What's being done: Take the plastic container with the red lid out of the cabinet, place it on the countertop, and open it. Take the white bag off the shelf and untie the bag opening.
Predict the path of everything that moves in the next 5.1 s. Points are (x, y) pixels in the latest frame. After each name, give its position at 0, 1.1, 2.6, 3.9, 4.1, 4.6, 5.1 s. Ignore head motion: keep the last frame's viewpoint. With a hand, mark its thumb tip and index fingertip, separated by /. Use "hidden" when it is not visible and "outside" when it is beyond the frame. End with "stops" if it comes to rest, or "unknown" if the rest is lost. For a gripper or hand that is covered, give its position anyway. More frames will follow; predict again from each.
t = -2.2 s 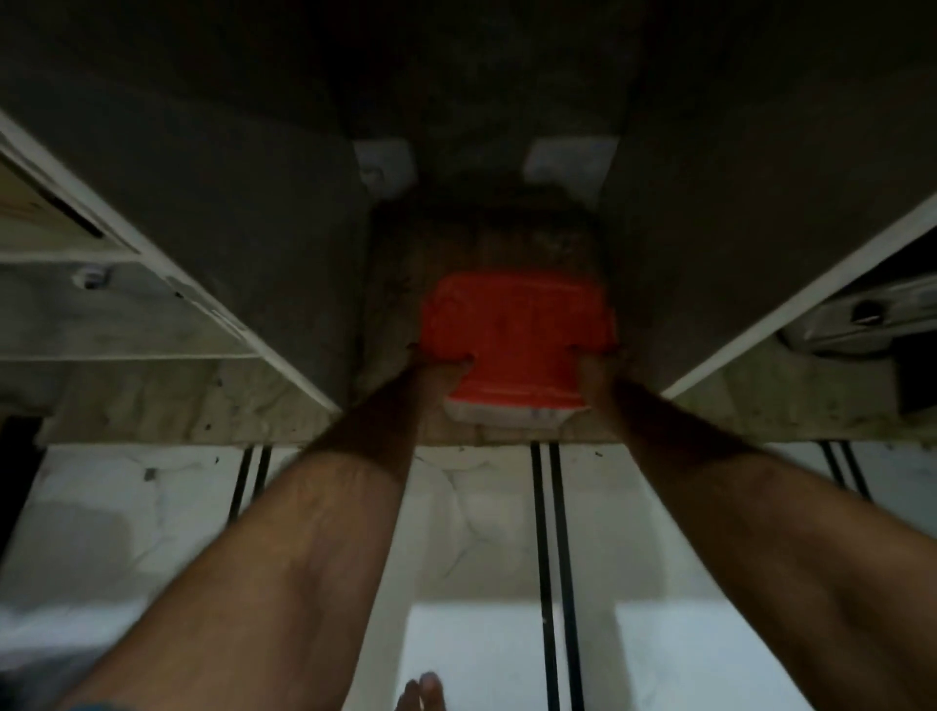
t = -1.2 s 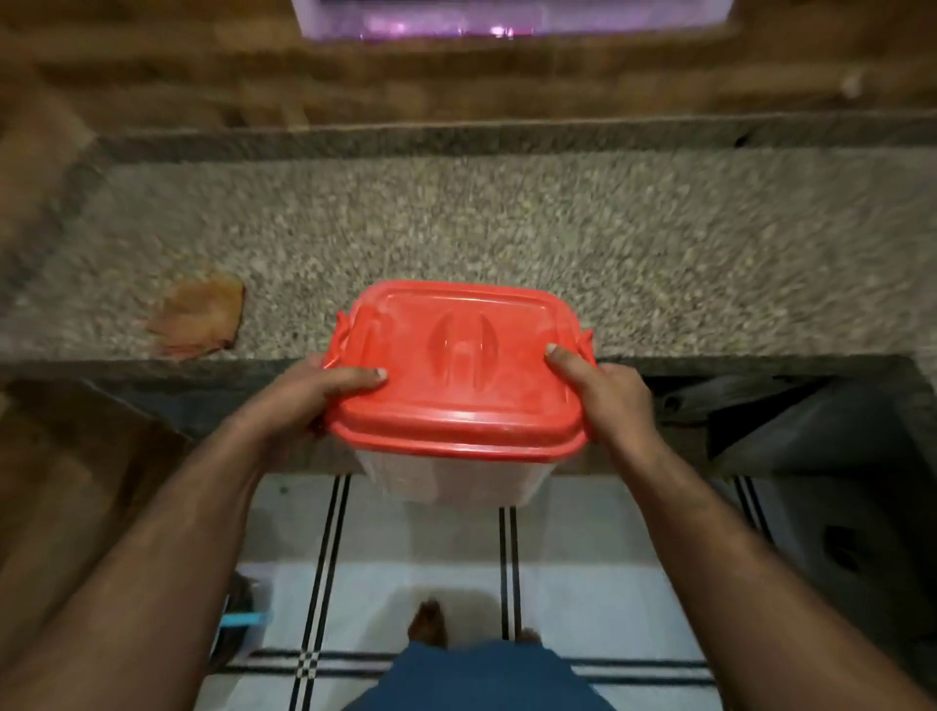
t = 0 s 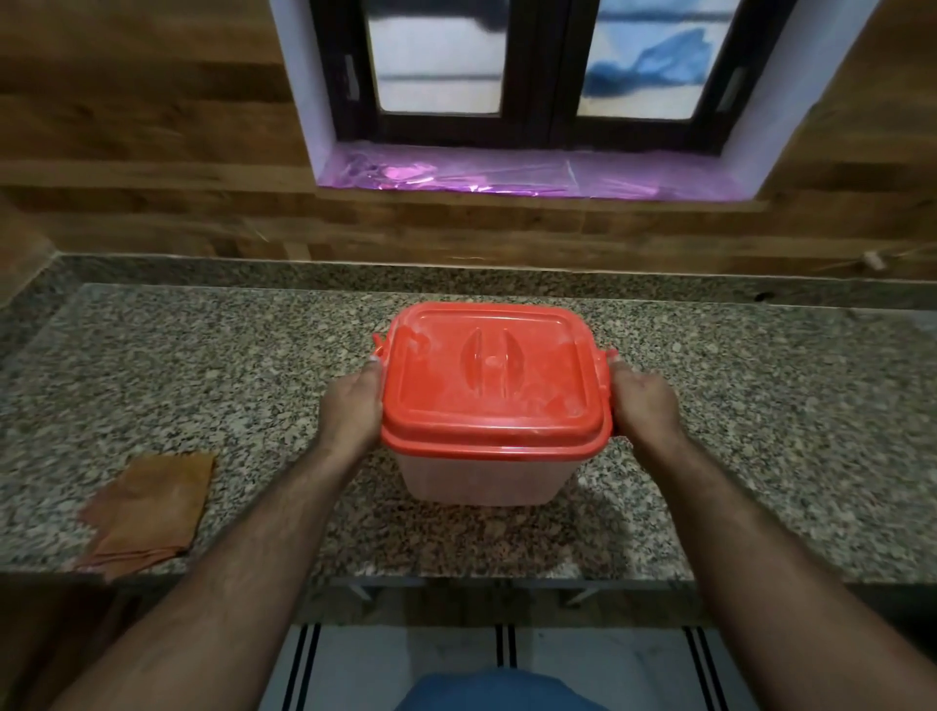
clear plastic container: (490, 472) (505, 488) (517, 401) (361, 364) stops
red plastic lid: (493, 375) (506, 385) (681, 341) (493, 384) stops
left hand: (375, 357)/(401, 392) (471, 411)/(409, 367) (587, 456)/(538, 456) (279, 261)/(279, 268) outside outside outside
right hand: (612, 355)/(597, 397) (552, 380)/(609, 363) (655, 375)/(665, 341) (337, 141)/(373, 191) outside/(118, 41) outside outside

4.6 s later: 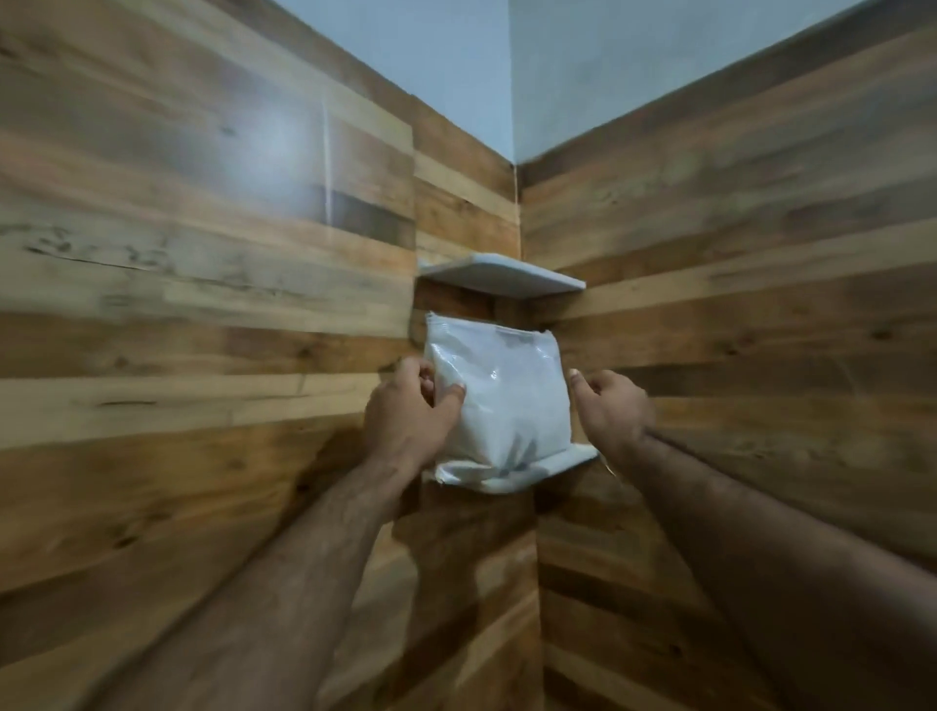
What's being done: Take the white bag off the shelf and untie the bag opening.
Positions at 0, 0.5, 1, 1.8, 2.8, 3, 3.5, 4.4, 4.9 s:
white plastic bag: (501, 402) (496, 411) (517, 409) outside hidden hidden hidden hidden hidden
left hand: (461, 383)/(436, 375) (462, 329)/(451, 358) (492, 312)/(488, 342) outside unknown
right hand: (571, 368)/(578, 396) (514, 340)/(502, 343) (547, 326)/(538, 334) outside unknown

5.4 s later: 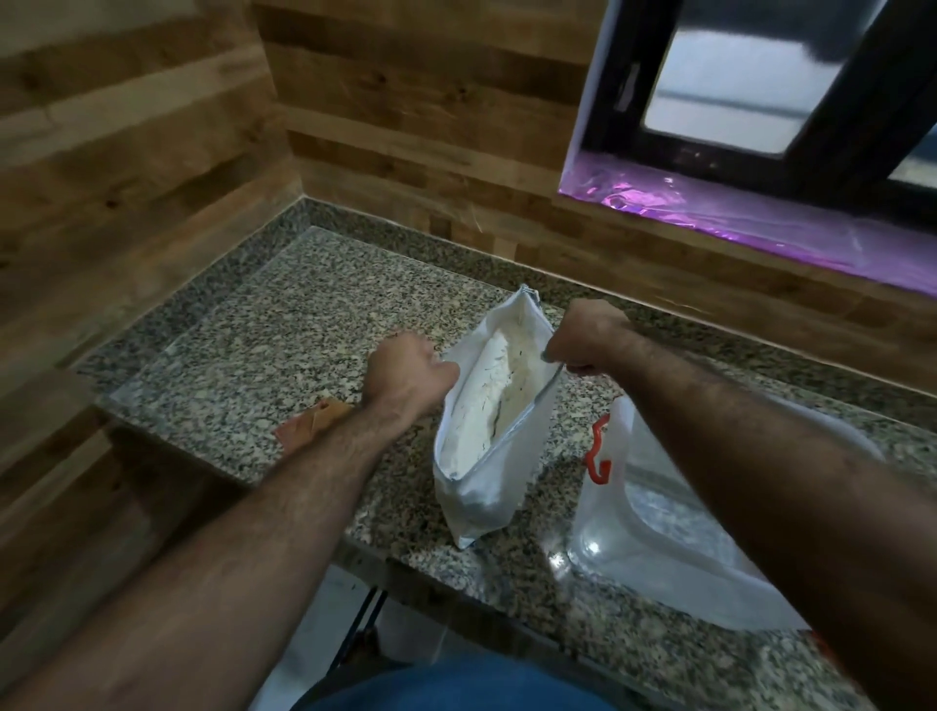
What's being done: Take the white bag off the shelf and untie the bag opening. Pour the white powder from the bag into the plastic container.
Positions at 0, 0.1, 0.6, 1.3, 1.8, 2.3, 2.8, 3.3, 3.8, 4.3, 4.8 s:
white plastic bag: (495, 418) (492, 417) (490, 418) (475, 408) (521, 282) (643, 188) (700, 274) (718, 240) (670, 278) (704, 303) (726, 334)
left hand: (443, 369)/(432, 383) (456, 375)/(442, 396) (490, 398)/(470, 413) (486, 325)/(478, 331) (495, 205)/(477, 212) outside/(611, 34) (581, 95)/(606, 119) (550, 32)/(545, 59) (570, 30)/(584, 53) (661, 19)/(672, 56) (784, 43)/(775, 107)
right hand: (554, 355)/(570, 356) (501, 335)/(544, 340) (499, 327)/(534, 321) (499, 301)/(519, 320) (540, 128)/(576, 168) outside outside outside (871, 156)/(860, 205) outside/(871, 238) (930, 329)/(871, 330)

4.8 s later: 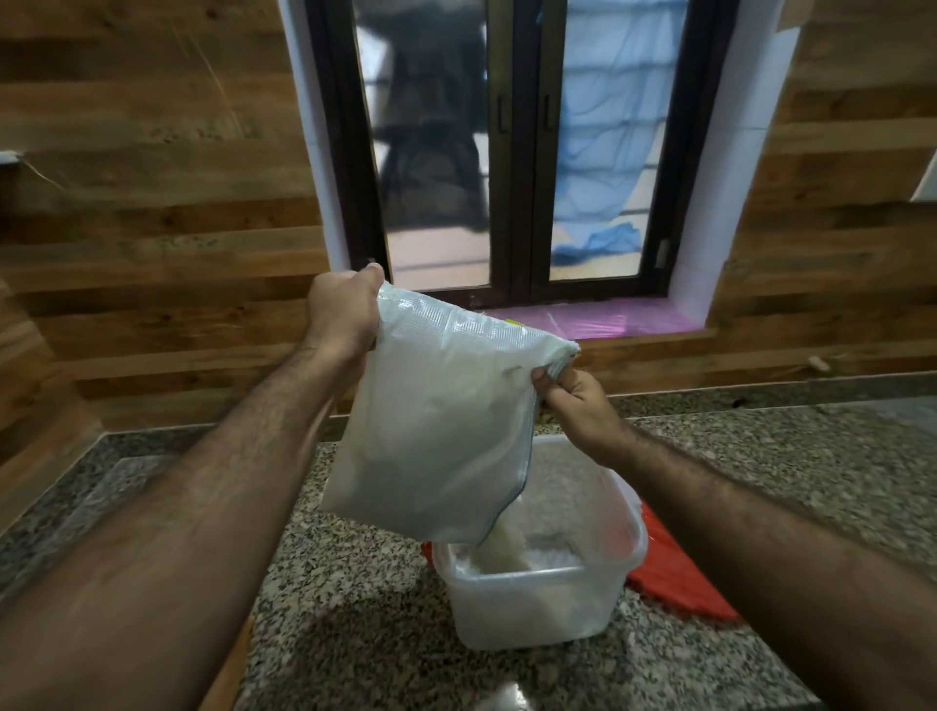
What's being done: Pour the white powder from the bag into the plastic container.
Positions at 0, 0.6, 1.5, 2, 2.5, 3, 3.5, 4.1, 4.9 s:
white plastic bag: (439, 415) (456, 421) (459, 429) (483, 433) (511, 437) (531, 446) (533, 445) (542, 452) (549, 441)
left hand: (377, 269)/(390, 296) (410, 262)/(419, 299) (463, 359)/(434, 349) (400, 469)/(379, 466) (428, 452)/(399, 443) (415, 392)/(419, 414) (426, 373)/(428, 392) (446, 364)/(451, 387) (524, 396)/(473, 330)
right hand: (536, 370)/(520, 380) (559, 358)/(557, 336) (501, 327)/(498, 324) (534, 341)/(531, 336) (580, 345)/(581, 356) (596, 362)/(611, 359) (580, 366)/(611, 330) (549, 425)/(552, 391) (542, 391)/(544, 380)

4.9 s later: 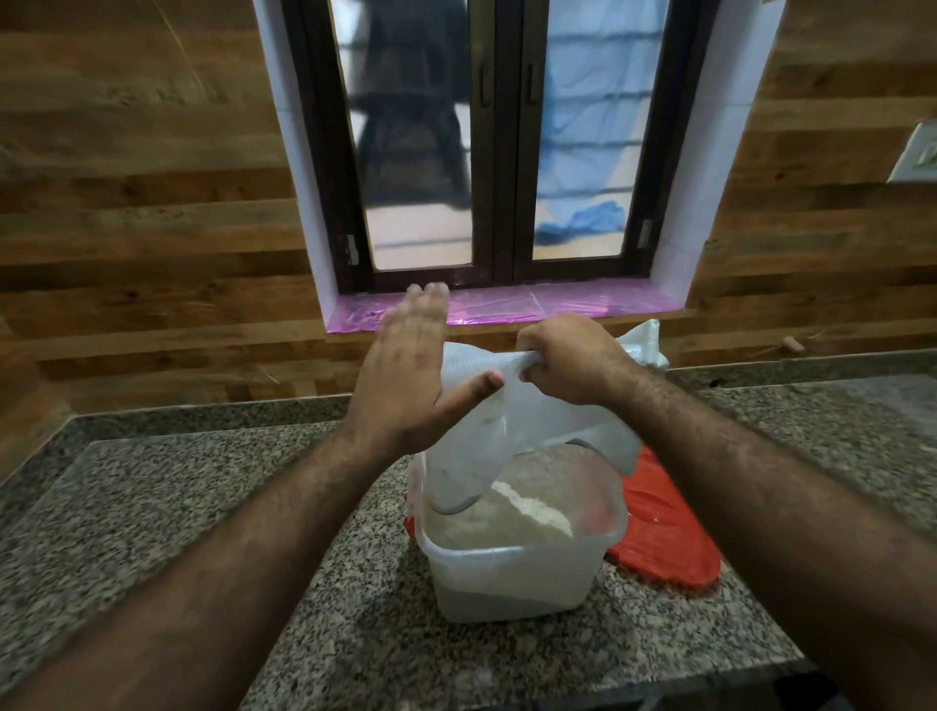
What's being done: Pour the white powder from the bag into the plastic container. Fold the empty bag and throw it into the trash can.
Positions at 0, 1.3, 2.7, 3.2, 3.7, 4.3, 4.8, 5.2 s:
white plastic bag: (527, 418) (517, 409) (241, 515) (271, 580) (314, 563) stops
left hand: (500, 371)/(450, 306) (498, 403)/(497, 309) (153, 496)/(213, 514) (236, 571)/(212, 558) (287, 642)/(275, 577) (276, 653)/(286, 560) (302, 505)/(311, 487) (509, 468)/(502, 449)
right hand: (521, 368)/(523, 357) (508, 347)/(503, 332) (297, 507)/(324, 485) (321, 557)/(360, 519) (291, 688)/(319, 604) (319, 672)/(333, 581) (338, 534)/(327, 525) (553, 411)/(543, 409)

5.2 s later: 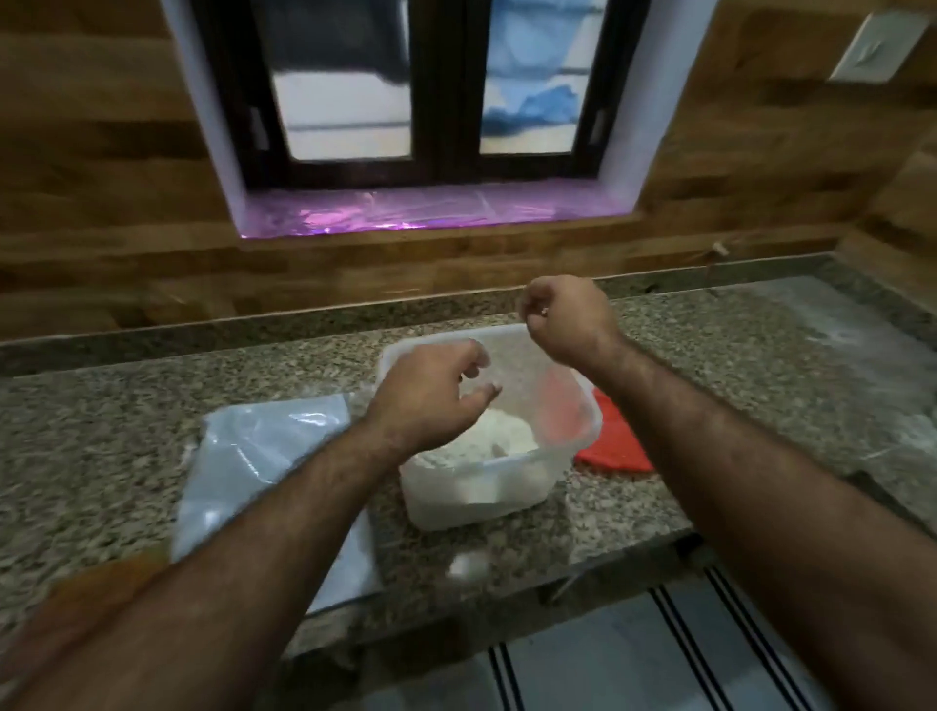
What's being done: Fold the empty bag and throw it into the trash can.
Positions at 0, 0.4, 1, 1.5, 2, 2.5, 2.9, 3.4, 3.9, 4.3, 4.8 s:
clear plastic container: (490, 432) (485, 408) (531, 483) (531, 483) (531, 483) (531, 483) (531, 483) (531, 483) (531, 483) (534, 485) (506, 441)
red plastic lid: (608, 428) (605, 406) (584, 299) (502, 236) (465, 379) (466, 389) (469, 392) (471, 392) (472, 392) (471, 391) (457, 365)
left hand: (498, 381)/(486, 362) (612, 434)/(577, 443) (638, 407)/(586, 406) (475, 204)/(445, 235) (422, 384)/(382, 420) (419, 374)/(362, 375) (420, 387)/(418, 414) (373, 410)/(375, 413) (428, 361)/(372, 412) (439, 386)/(391, 409) (428, 342)/(381, 380)
right hand: (536, 318)/(523, 317) (605, 449)/(603, 434) (626, 317)/(625, 324) (642, 220)/(608, 240) (547, 341)/(574, 356) (543, 344)/(564, 352) (556, 347)/(540, 385) (553, 353)/(578, 370) (570, 375)/(574, 378) (563, 354)/(577, 371) (538, 316)/(550, 361)

